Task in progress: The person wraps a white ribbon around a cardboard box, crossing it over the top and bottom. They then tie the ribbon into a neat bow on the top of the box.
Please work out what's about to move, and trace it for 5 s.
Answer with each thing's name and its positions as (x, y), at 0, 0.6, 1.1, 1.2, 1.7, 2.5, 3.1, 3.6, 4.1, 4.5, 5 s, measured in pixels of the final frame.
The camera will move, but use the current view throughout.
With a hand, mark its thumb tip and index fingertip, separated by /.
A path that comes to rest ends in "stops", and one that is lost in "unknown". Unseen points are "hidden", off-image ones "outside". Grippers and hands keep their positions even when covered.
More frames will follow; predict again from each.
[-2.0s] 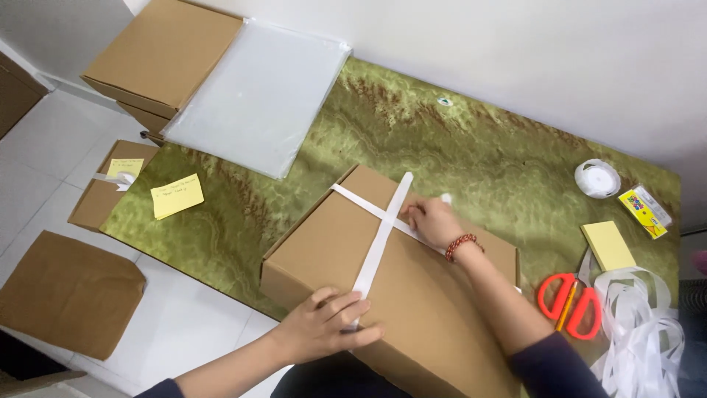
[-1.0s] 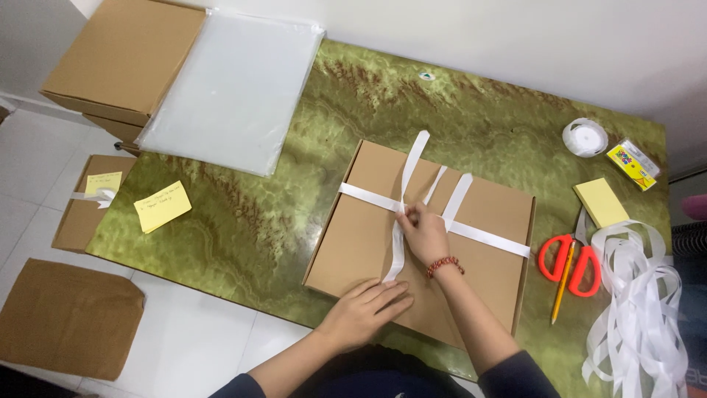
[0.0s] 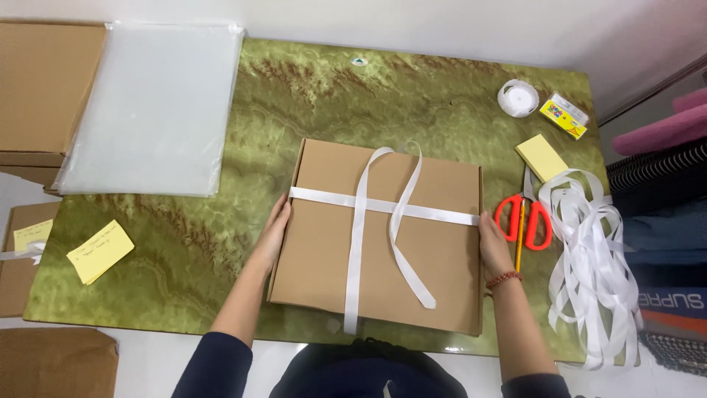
white ribbon strip: (381, 206) (381, 206) (381, 206) (381, 206) (371, 220) (369, 227) (373, 228) (383, 240) stops
left hand: (288, 200)/(286, 195) (296, 209)/(290, 209) (294, 220)/(284, 212) (296, 219)/(286, 211) (292, 228)/(278, 211) (297, 226)/(293, 221) (357, 260)/(348, 257) (294, 315)/(301, 312) (302, 379)/(316, 380) outside (305, 380)/(313, 376)
right hand: (481, 211)/(482, 215) (474, 219)/(471, 230) (450, 238)/(470, 221) (454, 238)/(475, 224) (459, 241)/(479, 234) (456, 248)/(465, 227) (403, 174)/(429, 170) (398, 145)/(402, 154) (406, 111)/(403, 126) (413, 114)/(405, 127) (409, 102)/(400, 114)

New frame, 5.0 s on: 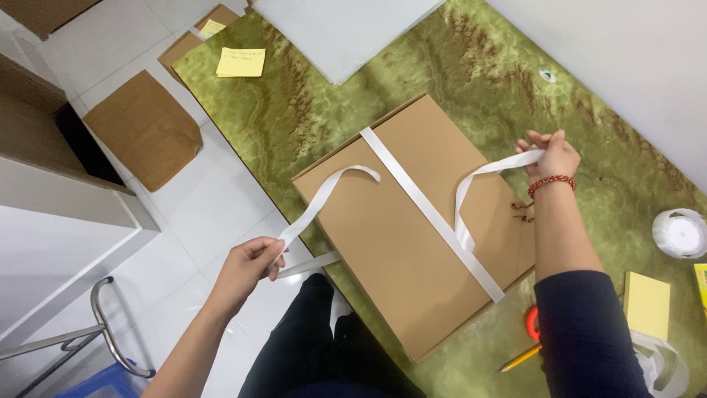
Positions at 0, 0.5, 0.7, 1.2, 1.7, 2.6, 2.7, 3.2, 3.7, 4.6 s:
flat brown cardboard box: (421, 223) (421, 223) (421, 223) (421, 223) (416, 199) stops
white ribbon strip: (430, 211) (423, 199) (426, 199) (414, 197) (417, 187) (422, 190) (422, 191) (420, 184) (424, 181) (433, 169)
left hand: (280, 244)/(287, 249) (416, 201)/(416, 195) (437, 190)/(437, 181) (413, 169)/(415, 163) (330, 217)/(320, 236) (412, 200)/(408, 200) (414, 195)/(414, 193) (425, 182)/(428, 188) (435, 173)/(427, 181) (436, 157)/(440, 162)
right hand: (563, 134)/(543, 138) (448, 159)/(433, 170) (448, 173)/(430, 192) (412, 195)/(408, 212) (421, 175)/(411, 190) (423, 192)/(422, 208) (413, 211)/(416, 225) (379, 202)/(381, 225) (355, 197)/(357, 216) (452, 171)/(454, 160)

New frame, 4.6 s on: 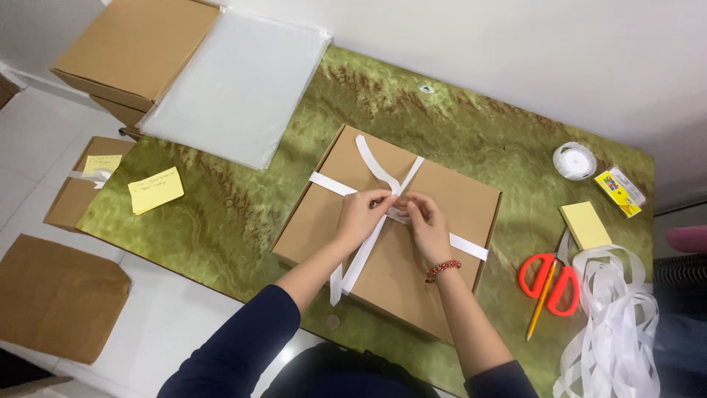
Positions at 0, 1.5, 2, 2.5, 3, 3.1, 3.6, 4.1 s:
left hand: (391, 198)/(396, 200) (387, 203)/(390, 205) (391, 205)/(396, 204) (389, 205)/(388, 204) (376, 211)/(372, 211) (377, 211)/(372, 212) (373, 198)/(363, 208) (387, 180)/(378, 193)
right hand: (409, 203)/(404, 193) (449, 219)/(439, 210) (434, 192)/(434, 172) (411, 215)/(412, 214) (428, 238)/(422, 246) (428, 240)/(427, 246) (442, 231)/(433, 242) (438, 199)/(433, 216)

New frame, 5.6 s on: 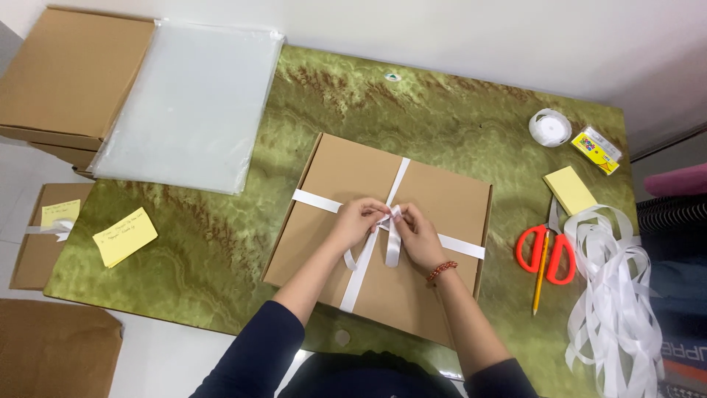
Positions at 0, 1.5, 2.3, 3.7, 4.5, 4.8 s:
left hand: (381, 216)/(388, 210) (381, 221)/(386, 218) (378, 228)/(384, 226) (382, 228)/(388, 227) (345, 217)/(349, 202) (387, 231)/(385, 220)
right hand: (396, 219)/(390, 215) (393, 224)/(395, 211) (387, 228)/(385, 214) (393, 224)/(393, 225) (426, 219)/(437, 213) (396, 226)/(401, 226)

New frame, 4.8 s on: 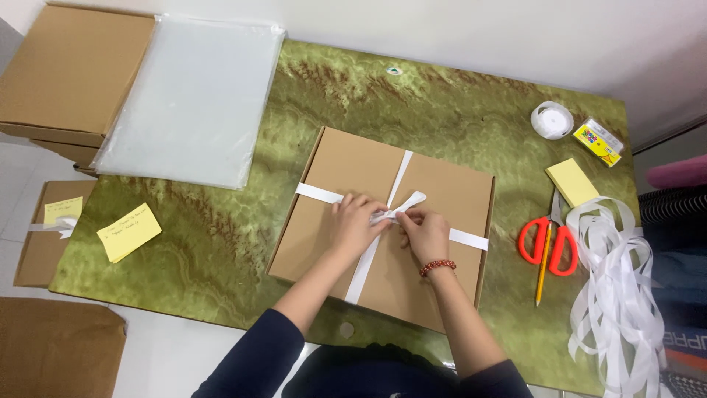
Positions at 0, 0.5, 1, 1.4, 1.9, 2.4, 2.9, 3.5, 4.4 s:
left hand: (389, 223)/(386, 212) (383, 221)/(382, 219) (380, 222)/(380, 221) (355, 201)/(356, 199) (363, 228)/(365, 219) (367, 190)/(372, 186) (352, 211)/(351, 216) (375, 219)/(377, 217) (373, 207)/(373, 201)
right hand: (397, 217)/(402, 217) (393, 229)/(392, 236) (398, 242)/(397, 245) (408, 240)/(413, 240) (378, 223)/(391, 232) (376, 235)/(378, 238) (404, 224)/(410, 230) (392, 233)/(394, 237) (413, 216)/(418, 222)

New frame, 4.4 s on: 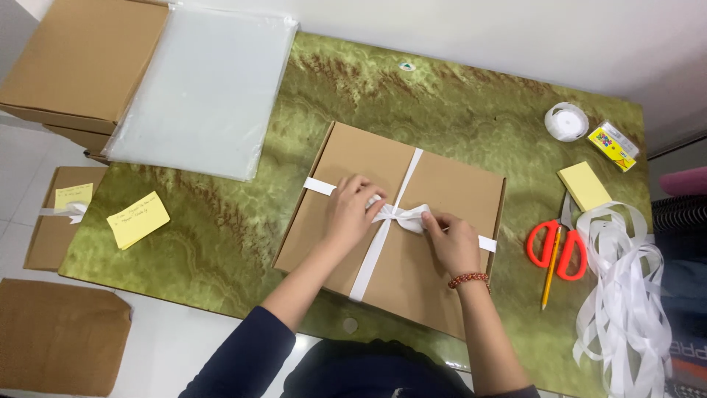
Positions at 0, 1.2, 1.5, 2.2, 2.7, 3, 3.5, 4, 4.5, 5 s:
left hand: (381, 203)/(382, 197) (368, 205)/(368, 203) (363, 206)/(362, 207) (378, 224)/(378, 221) (366, 214)/(362, 195) (376, 189)/(367, 190) (357, 196)/(349, 196) (431, 234)/(421, 203) (500, 259)/(509, 237) (513, 230)/(509, 210)
right hand: (421, 214)/(426, 221) (421, 223)/(426, 227) (425, 228)/(430, 232) (405, 230)/(412, 231) (434, 223)/(442, 200) (433, 207)/(426, 214) (429, 220)/(429, 219) (473, 251)/(466, 249) (554, 265)/(552, 261) (539, 255)/(540, 258)

